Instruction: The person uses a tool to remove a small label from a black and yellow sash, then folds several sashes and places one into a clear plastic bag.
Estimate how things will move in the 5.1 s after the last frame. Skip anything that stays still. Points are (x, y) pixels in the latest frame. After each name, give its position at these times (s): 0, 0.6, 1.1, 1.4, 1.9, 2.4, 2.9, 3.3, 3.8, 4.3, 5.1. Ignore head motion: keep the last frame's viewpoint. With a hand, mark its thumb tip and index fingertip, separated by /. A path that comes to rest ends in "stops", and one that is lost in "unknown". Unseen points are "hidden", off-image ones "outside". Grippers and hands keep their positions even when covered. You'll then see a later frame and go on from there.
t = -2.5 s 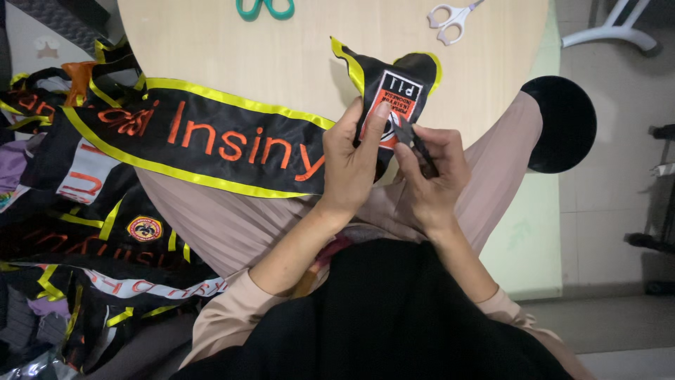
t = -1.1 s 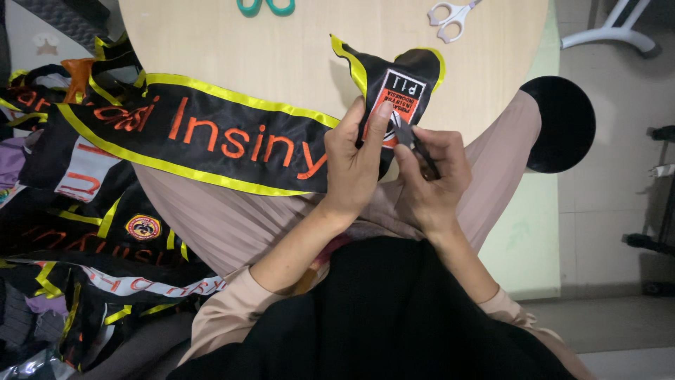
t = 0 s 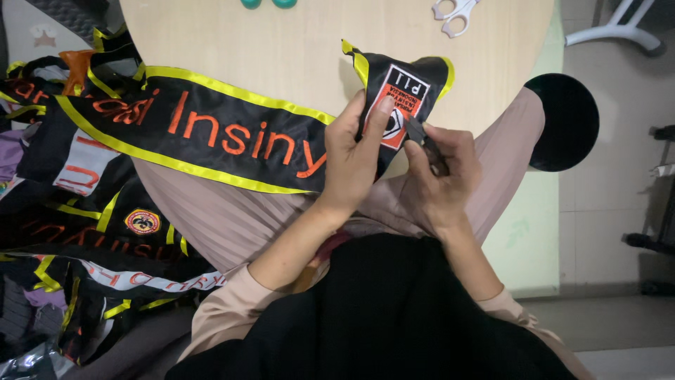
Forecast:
black sash with yellow trim and orange lettering: (216, 129) (215, 129) (212, 130) (212, 130) (210, 130) (197, 118) (191, 107) (198, 99) (265, 98) (289, 85) (300, 89)
black thread snips: (425, 144) (428, 141) (422, 155) (421, 149) (419, 145) (445, 133) (495, 86) (442, 48) (510, 12) hidden hidden
left hand: (392, 100)/(395, 125) (396, 108)/(405, 122) (395, 106)/(395, 131) (393, 105)/(393, 130) (392, 108)/(393, 135) (377, 75)/(391, 82) (382, 98)/(376, 74) (393, 97)/(386, 71) (320, 61)/(306, 49) (287, 46)/(267, 34) (307, 62)/(288, 22)
right hand: (409, 143)/(428, 127) (412, 148)/(432, 125) (405, 154)/(422, 135) (405, 146)/(422, 131) (402, 145)/(421, 129) (447, 107)/(439, 104) (496, 83)/(500, 74) (407, 66)/(411, 28) (480, 31)/(491, 31) (569, 7)/(570, 7) unknown

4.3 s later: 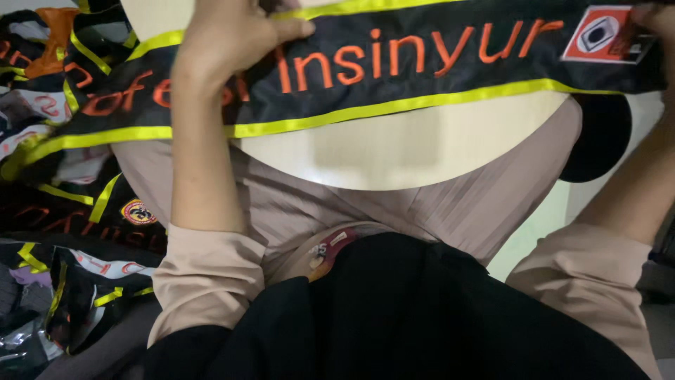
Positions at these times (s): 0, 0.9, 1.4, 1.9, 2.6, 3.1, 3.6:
black sash with yellow trim and orange lettering: (306, 72) (321, 80) (362, 64) (390, 53) (386, 48) (365, 57) (383, 38)
black thread snips: hidden hidden hidden hidden hidden (449, 30) (539, 3)
left hand: (311, 29)/(288, 12) (333, 50)/outside unknown

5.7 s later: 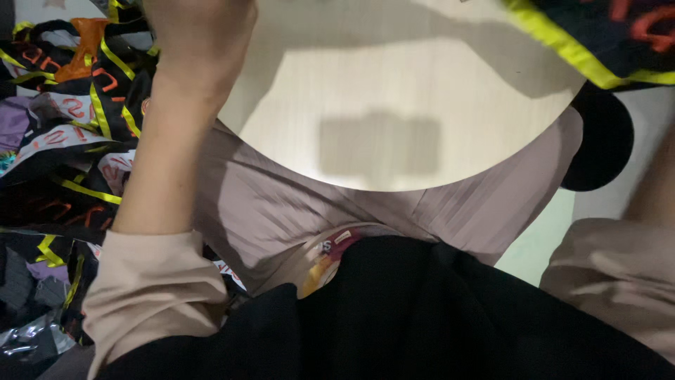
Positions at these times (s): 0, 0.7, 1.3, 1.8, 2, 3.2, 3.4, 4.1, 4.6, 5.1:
black sash with yellow trim and orange lettering: (606, 32) (411, 90) (422, 85) (438, 80) (435, 79) (429, 81) (426, 81) (431, 83) stops
black thread snips: hidden hidden (443, 120) (424, 109) (422, 104) (412, 105) (409, 107) (416, 108) (407, 104) (413, 100)
right hand: (636, 40)/(641, 33) (521, 98)/(535, 91) (430, 126)/(435, 103) (415, 114)/(422, 95) (416, 106)/(419, 92) (401, 107)/(404, 93) (400, 107)/(402, 95) (405, 111)/(410, 94) (399, 104)/(402, 90) (404, 103)/(409, 87)

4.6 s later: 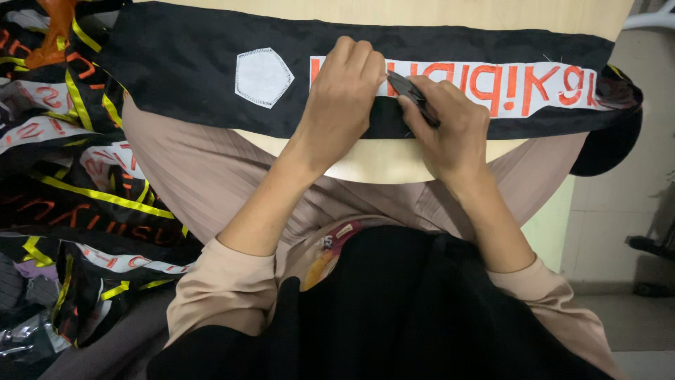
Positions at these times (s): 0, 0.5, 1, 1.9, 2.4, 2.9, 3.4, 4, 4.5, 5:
black sash with yellow trim and orange lettering: (443, 74) (444, 74) (444, 76) (367, 90) (369, 96) (368, 101) (372, 104) (358, 94) (357, 93) (336, 90)
black thread snips: (413, 97) (421, 93) (407, 100) (483, 104) (554, 161) (553, 155) (637, 152) (409, 102) (401, 99) (377, 95)
left hand: (353, 80)/(371, 84) (375, 64)/(371, 77) (369, 63)/(369, 78) (319, 79)/(319, 89) (335, 83)/(355, 69) (332, 83)/(368, 78) (323, 78)/(353, 82) (347, 61)/(348, 56) (346, 50)/(346, 59) (315, 43)/(319, 50)
right hand: (404, 96)/(408, 81) (410, 96)/(416, 78) (392, 98)/(395, 92) (466, 111)/(481, 88) (537, 148)/(560, 124) (539, 160)/(566, 145) (631, 152)/(644, 146) (393, 105)/(401, 82) (379, 98)/(389, 76) (363, 103)/(370, 80)

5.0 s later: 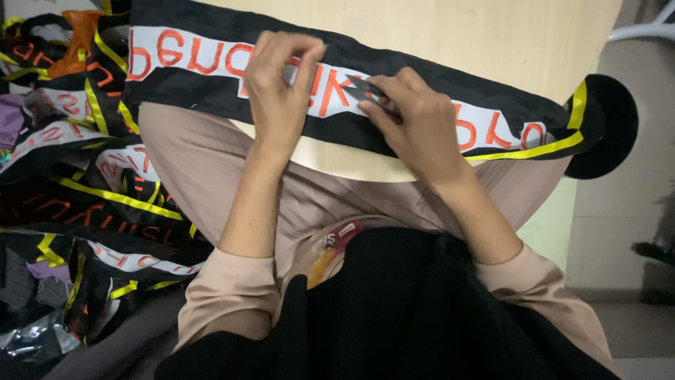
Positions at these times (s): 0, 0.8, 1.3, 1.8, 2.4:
black sash with yellow trim and orange lettering: (337, 90) (339, 95) (326, 89) (357, 94) (373, 95)
black thread snips: (377, 95) (370, 92) (364, 85) (532, 159) (592, 188)
left hand: (318, 46)/(322, 53) (326, 60)/(323, 72) (301, 46)/(309, 51) (279, 63)/(290, 42) (202, 37)/(203, 21)
right hand: (363, 102)/(370, 81) (358, 96)/(367, 78) (352, 91)/(357, 71) (522, 167)/(542, 148) (579, 179)/(608, 171)

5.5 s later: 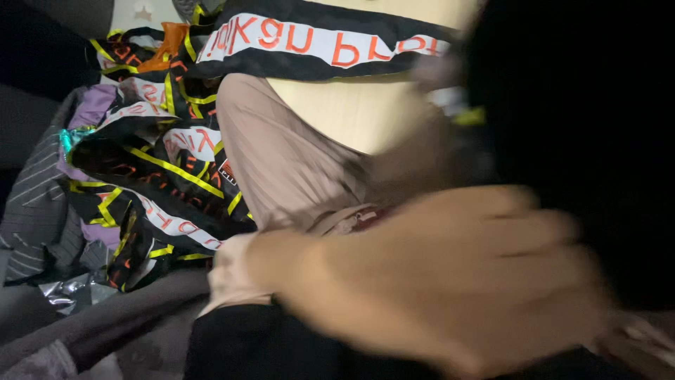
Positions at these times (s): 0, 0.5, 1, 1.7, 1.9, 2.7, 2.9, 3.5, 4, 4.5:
black sash with yellow trim and orange lettering: (327, 44) (358, 45) (363, 64) (351, 69) (380, 86) (384, 79) (386, 81) (300, 99) (312, 101) (312, 101)
black thread snips: hidden (454, 70) (453, 108) (453, 121) (508, 147) (537, 143) (545, 134) (413, 166) (441, 80) (425, 119)
round black waste bin: (570, 116) (136, 62) (141, 47) (144, 38) (134, 35) (155, 47) stops
left hand: (588, 331)/(597, 316) (88, 118)/(62, 121) unknown
right hand: (637, 35)/(616, 22) (429, 87)/(449, 51) (436, 105)/(444, 100) (439, 116)/(447, 105) (494, 133)/(496, 129) (524, 132)/(531, 115) (527, 129)/(532, 111) (409, 163)/(407, 139) (452, 92)/(450, 65) (431, 130)/(433, 109)

